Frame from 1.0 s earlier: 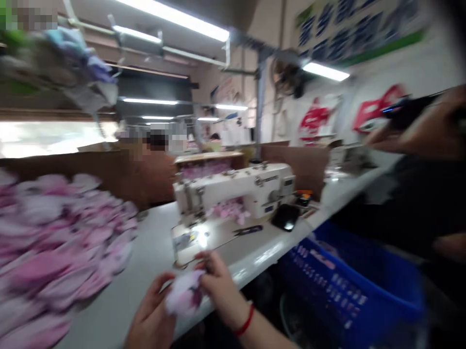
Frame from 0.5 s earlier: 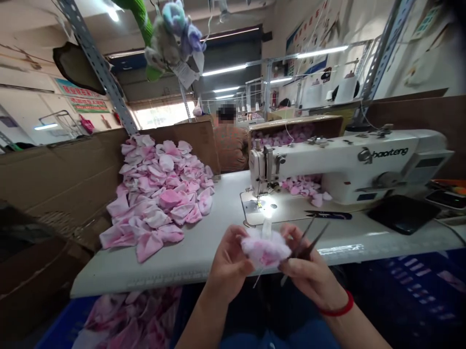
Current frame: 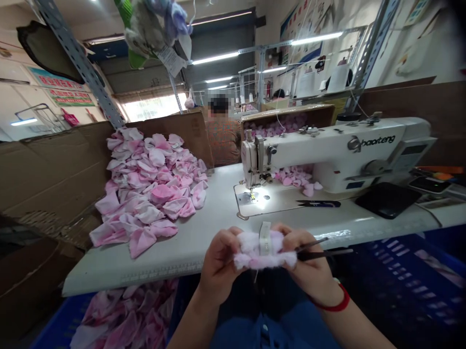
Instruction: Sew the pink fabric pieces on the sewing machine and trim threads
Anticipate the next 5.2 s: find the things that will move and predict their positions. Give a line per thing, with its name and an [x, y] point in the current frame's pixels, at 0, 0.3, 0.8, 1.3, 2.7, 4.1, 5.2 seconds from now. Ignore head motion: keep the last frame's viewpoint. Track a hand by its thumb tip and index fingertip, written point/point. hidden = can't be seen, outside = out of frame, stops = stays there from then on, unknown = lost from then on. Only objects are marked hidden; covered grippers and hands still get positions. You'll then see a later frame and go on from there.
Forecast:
pink plush piece with white label: [264, 250] [269, 257] [271, 255] [262, 251] [255, 246] [256, 276] [254, 281]
metal tweezers: [315, 251] [322, 249] [317, 240] [300, 240] [269, 265] [287, 265] [292, 272]
left hand: [247, 262]/[236, 258] [248, 269]/[236, 263] [252, 283]/[242, 262] [253, 249]/[252, 255] [241, 246]/[246, 237] [253, 262]/[257, 259] [242, 262]/[245, 260]
right hand: [280, 259]/[285, 259] [284, 273]/[293, 272] [284, 266]/[295, 268] [273, 262]/[283, 266] [269, 250]/[270, 248] [264, 268]/[263, 262] [265, 273]/[267, 268]

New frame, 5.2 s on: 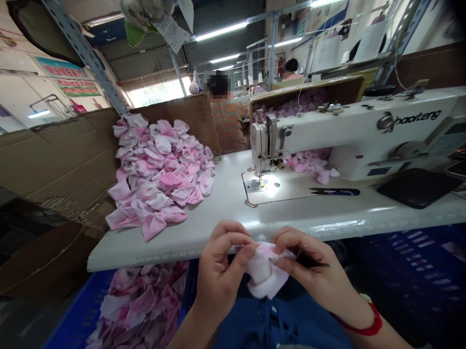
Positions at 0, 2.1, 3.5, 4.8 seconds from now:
pink plush piece with white label: [265, 269] [241, 150] stops
metal tweezers: [306, 261] hidden [263, 222] [263, 221]
pink fabric piece: hidden [241, 180] [253, 206] [258, 208]
left hand: [252, 250]/[255, 247] [230, 176]/[230, 179] [250, 198]/[255, 191] [263, 195]/[260, 194]

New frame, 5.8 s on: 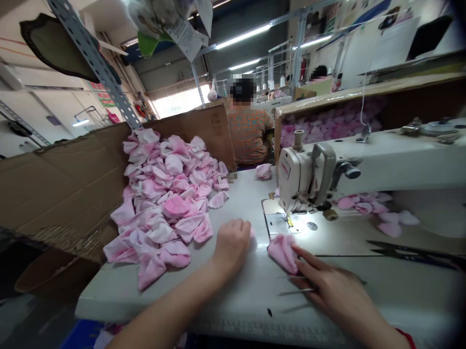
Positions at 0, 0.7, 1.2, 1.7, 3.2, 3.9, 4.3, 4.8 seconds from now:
metal tweezers: [306, 285] [306, 286] [305, 286] [309, 292] [317, 268] [315, 268] [315, 235] [312, 231]
pink fabric piece: [283, 252] [284, 252] [284, 250] [293, 245] [295, 241] [295, 242] [295, 241] [298, 239]
pale pink fabric piece: [251, 235] [250, 245] [249, 240] [281, 225] [286, 216] [284, 218] [282, 222] [284, 219]
left hand: [243, 236]/[246, 235] [242, 258]/[258, 249] [248, 247]/[258, 245] [297, 246]/[296, 245] [299, 235]/[300, 232] [297, 233]/[299, 233] [295, 241]/[297, 235] [295, 239]/[301, 233]
right hand: [301, 275]/[293, 267] [303, 274]/[293, 264] [304, 275]/[291, 260] [308, 274]/[289, 256] [310, 253]/[299, 247] [307, 259]/[296, 247] [323, 237]/[322, 241] [324, 226]/[331, 236]

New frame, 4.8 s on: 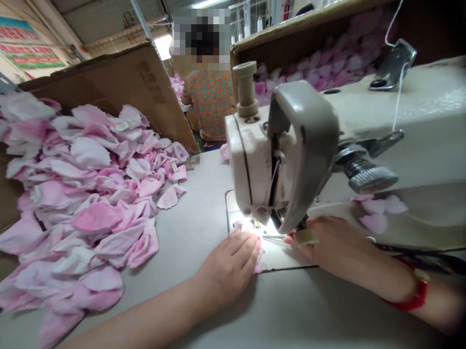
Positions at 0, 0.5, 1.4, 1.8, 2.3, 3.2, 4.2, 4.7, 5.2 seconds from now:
metal tweezers: [280, 238] [277, 235] [280, 229] hidden hidden [304, 320] outside outside outside
pink fabric piece: [259, 262] [258, 259] [254, 250] [257, 248] [252, 251] [242, 258] stops
pale pink fabric piece: [244, 231] [243, 226] [237, 214] [237, 214] [239, 219] [236, 233] stops
small pink fabric ear: hidden hidden hidden hidden hidden [245, 310] outside outside outside
left hand: [256, 262]/[265, 249] [253, 259]/[263, 248] [257, 246]/[257, 242] [257, 245]/[260, 234] [243, 252]/[263, 240] [247, 320]/[243, 321] outside/[223, 324] outside outside/[237, 328]
right hand: [296, 232]/[302, 244] [294, 232]/[296, 242] [289, 225]/[292, 227] [291, 222]/[294, 229] [405, 247]/[394, 228] outside/[310, 341] outside outside outside

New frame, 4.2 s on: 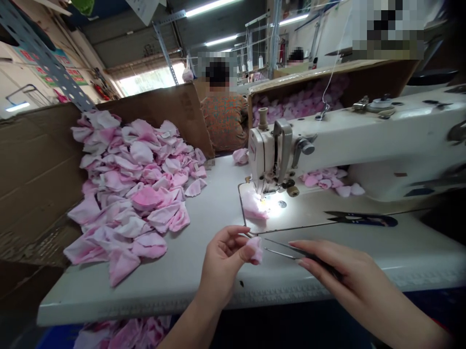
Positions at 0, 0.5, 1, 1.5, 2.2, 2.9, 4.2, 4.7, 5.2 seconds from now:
metal tweezers: [293, 252] [284, 251] [293, 259] [296, 206] hidden hidden hidden hidden hidden
small pink fabric ear: [255, 249] [257, 256] [262, 250] [277, 208] [263, 208] [263, 210] [265, 214] [266, 212] hidden
left hand: [257, 247]/[249, 232] [266, 261]/[254, 243] [269, 254]/[256, 237] [260, 212]/[264, 211] [261, 199]/[260, 206] [255, 203]/[260, 210] [259, 209]/[265, 210] [264, 205]/[265, 206] [264, 207]/[266, 204]
right hand: [303, 262]/[287, 248] [298, 261]/[283, 245] [293, 258]/[288, 267] [299, 205]/[303, 211] [285, 201]/[290, 206] [282, 198]/[287, 208] unknown

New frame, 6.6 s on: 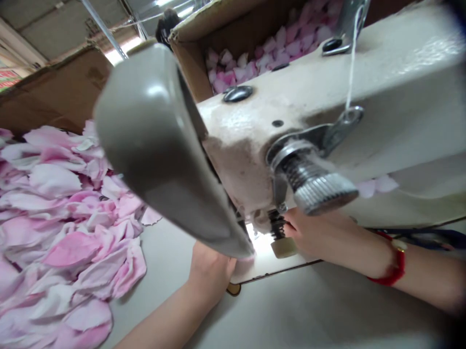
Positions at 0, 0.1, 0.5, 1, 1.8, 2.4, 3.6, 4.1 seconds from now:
small pink fabric ear: [248, 260] [247, 260] [250, 259] hidden hidden [244, 250] hidden [241, 243]
left hand: [231, 242]/[240, 237] [232, 242]/[241, 239] [239, 248]/[246, 251] [240, 248]/[248, 243] [238, 246]/[245, 240] [234, 241]/[240, 247] [245, 246]/[248, 241] [233, 259]/[241, 253]
right hand: [281, 221]/[285, 233] [281, 221]/[286, 233] [279, 219]/[286, 232] [284, 220]/[298, 238] unknown

